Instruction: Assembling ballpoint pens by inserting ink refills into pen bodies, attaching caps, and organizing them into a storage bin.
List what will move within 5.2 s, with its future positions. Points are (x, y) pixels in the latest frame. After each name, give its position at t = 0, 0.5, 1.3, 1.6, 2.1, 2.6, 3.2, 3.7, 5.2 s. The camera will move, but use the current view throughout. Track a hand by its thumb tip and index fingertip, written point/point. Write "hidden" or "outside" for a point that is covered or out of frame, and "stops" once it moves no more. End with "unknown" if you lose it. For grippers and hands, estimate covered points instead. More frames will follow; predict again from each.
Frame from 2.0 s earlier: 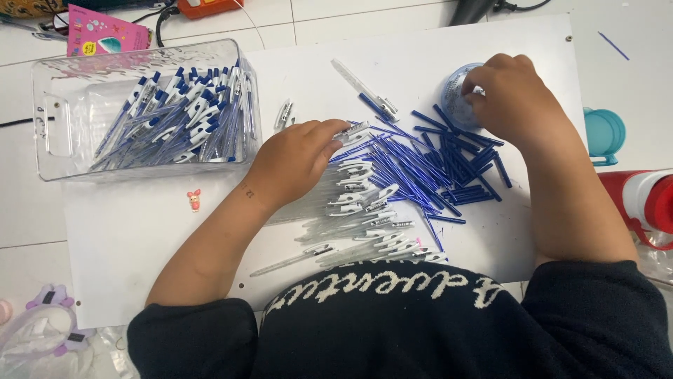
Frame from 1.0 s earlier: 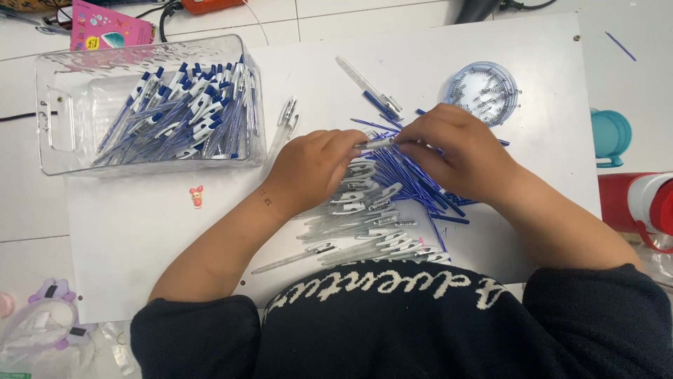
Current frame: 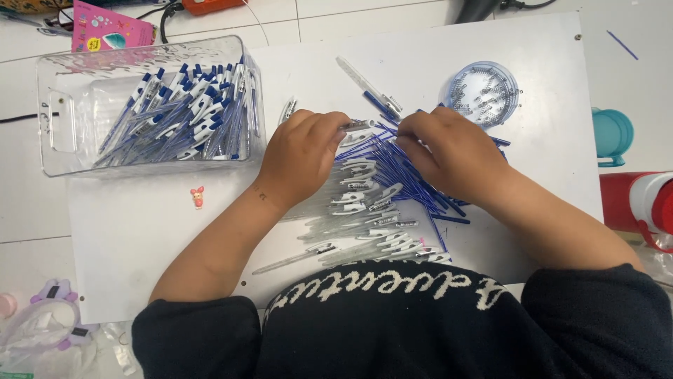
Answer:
clear pen barrel with white clip: (339, 128) (354, 142) (342, 127) (343, 129) (351, 138) (308, 108) (235, 75) hidden hidden
clear pen barrel with white clip: (286, 126) (286, 126) (286, 126) (286, 126) (286, 126) (286, 126) (286, 126) (287, 125) (339, 141)
dark blue pen plunger tube: hidden hidden hidden (417, 108) (393, 134) (333, 101) hidden hidden hidden
left hand: (339, 133)/(343, 124) (348, 144)/(359, 137) (340, 134)/(344, 130) (341, 135)/(345, 131) (352, 141)/(354, 133) (310, 110)/(313, 108) (232, 107)/(253, 68) (290, 155)/(300, 111) (345, 138)/(366, 123)
right hand: (410, 141)/(403, 132) (407, 145)/(401, 139) (428, 107)/(432, 105) (422, 113)/(422, 104) (407, 129)/(399, 128) (430, 122)/(436, 87) (461, 91)/(472, 82) (469, 89)/(476, 92) (429, 104)/(419, 100)

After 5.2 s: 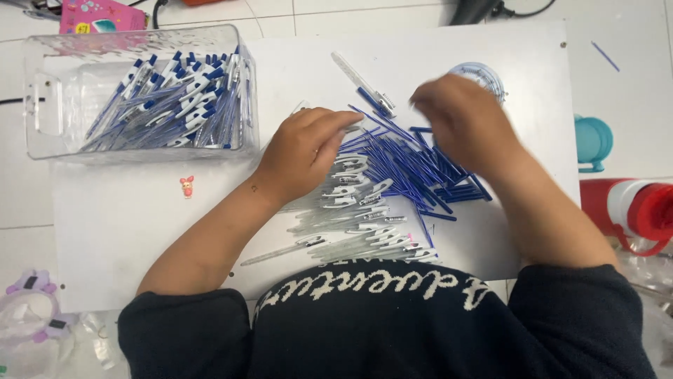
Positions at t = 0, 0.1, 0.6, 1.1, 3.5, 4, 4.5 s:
clear pen barrel with white clip: (334, 132) (343, 134) (361, 165) (355, 170) hidden (353, 188) (324, 166)
left hand: (339, 131)/(360, 117) (344, 136)/(368, 121) (368, 166)/(383, 145) (359, 173)/(371, 154) unknown
right hand: (422, 102)/(413, 97) (408, 121)/(397, 116) (396, 157)/(388, 153) (380, 164)/(377, 152) unknown

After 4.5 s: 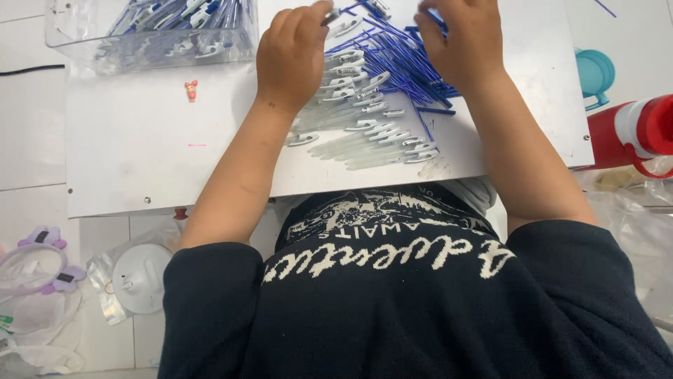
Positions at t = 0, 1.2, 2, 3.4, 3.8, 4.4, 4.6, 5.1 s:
clear pen barrel with white clip: (322, 21) (354, 49) hidden hidden hidden hidden hidden hidden
left hand: (318, 30)/(328, 9) (343, 55)/(367, 41) (257, 4)/outside (310, 53)/(310, 49) (307, 51)/(310, 48) (306, 45)/(313, 43) (307, 47)/(312, 44) (314, 45)/(315, 45)
right hand: (420, 13)/(425, 12) (372, 52)/(374, 46) unknown

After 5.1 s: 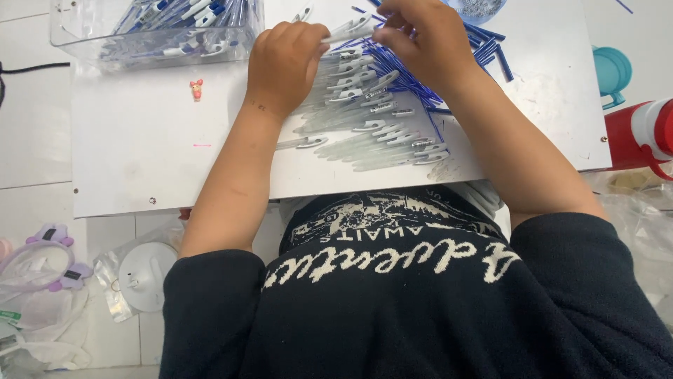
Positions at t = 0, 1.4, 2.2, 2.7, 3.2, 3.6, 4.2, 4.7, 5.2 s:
clear pen barrel with white clip: (336, 38) (326, 31) (328, 29) (328, 23) outside (343, 8) (349, 17) (348, 13) outside
dark blue pen plunger tube: hidden hidden hidden hidden (439, 9) outside outside outside outside
left hand: (321, 43)/(322, 43) (308, 38)/(312, 43) (312, 41)/(314, 38) (308, 32)/(312, 32) (340, 0)/outside (332, 19)/(332, 15) (334, 27)/(335, 24) (335, 25)/(334, 22) (327, 7)/(329, 1)
right hand: (377, 34)/(381, 16) outside (425, 29)/(430, 29) (420, 36)/(420, 9) (442, 20)/(435, 9) outside outside outside outside

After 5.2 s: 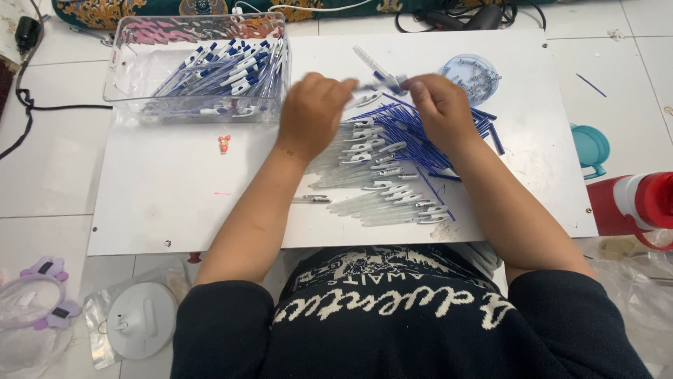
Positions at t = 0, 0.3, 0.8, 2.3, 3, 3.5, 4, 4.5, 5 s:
clear pen barrel with white clip: (355, 88) (264, 43) hidden hidden hidden hidden hidden hidden hidden
clear pen barrel with white clip: hidden hidden (345, 121) (354, 108) (359, 106) (355, 97) (362, 77) (378, 94) (375, 90)
dark blue pen plunger tube: (379, 85) (291, 28) hidden hidden hidden hidden hidden hidden hidden
left hand: (349, 93)/(352, 88) (250, 58)/(252, 45) (346, 118)/(339, 112) (355, 110)/(352, 111) (356, 108)/(356, 107) (356, 105)/(356, 93) (355, 82)/(357, 79) (375, 102)/(377, 93) (369, 100)/(373, 90)
right hand: (413, 78)/(401, 87) (468, 57)/(460, 63) (465, 74)/(469, 72) (409, 91)/(400, 90) (394, 102)/(390, 91) (415, 121)/(410, 111) (439, 86)/(429, 75) (439, 79)/(431, 71) (439, 75)/(432, 73)

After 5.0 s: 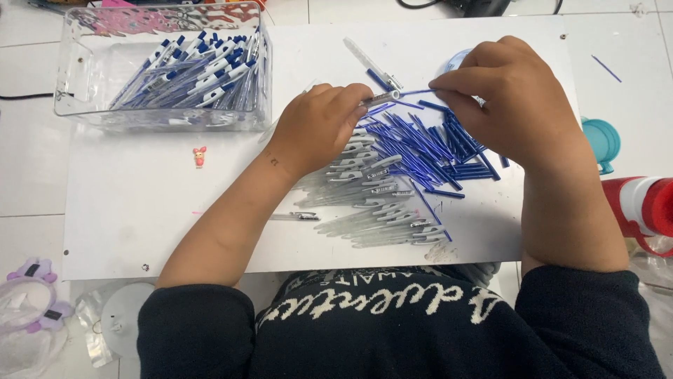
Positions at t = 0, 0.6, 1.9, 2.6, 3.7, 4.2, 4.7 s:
clear pen barrel with white clip: (367, 102) (374, 111) (362, 103) (326, 51) hidden hidden hidden
clear pen barrel with white clip: (346, 113) (346, 113) (346, 113) (346, 113) (346, 113) (346, 111) (365, 93)
thin blue ink refill: (423, 92) (404, 105) hidden hidden hidden hidden hidden
small metal spring: hidden hidden hidden hidden hidden (477, 64) (409, 82)
left hand: (360, 113)/(364, 101) (364, 120)/(369, 111) (358, 108)/(362, 101) (306, 57)/(326, 42) (239, 51)/(240, 10) (326, 115)/(328, 116) (336, 105)/(357, 95)
right hand: (441, 90)/(433, 86) (415, 109)/(408, 100) (399, 97)/(395, 93) (418, 60)/(426, 16) (476, 71)/(473, 70) (480, 69)/(464, 64) (423, 78)/(415, 76)

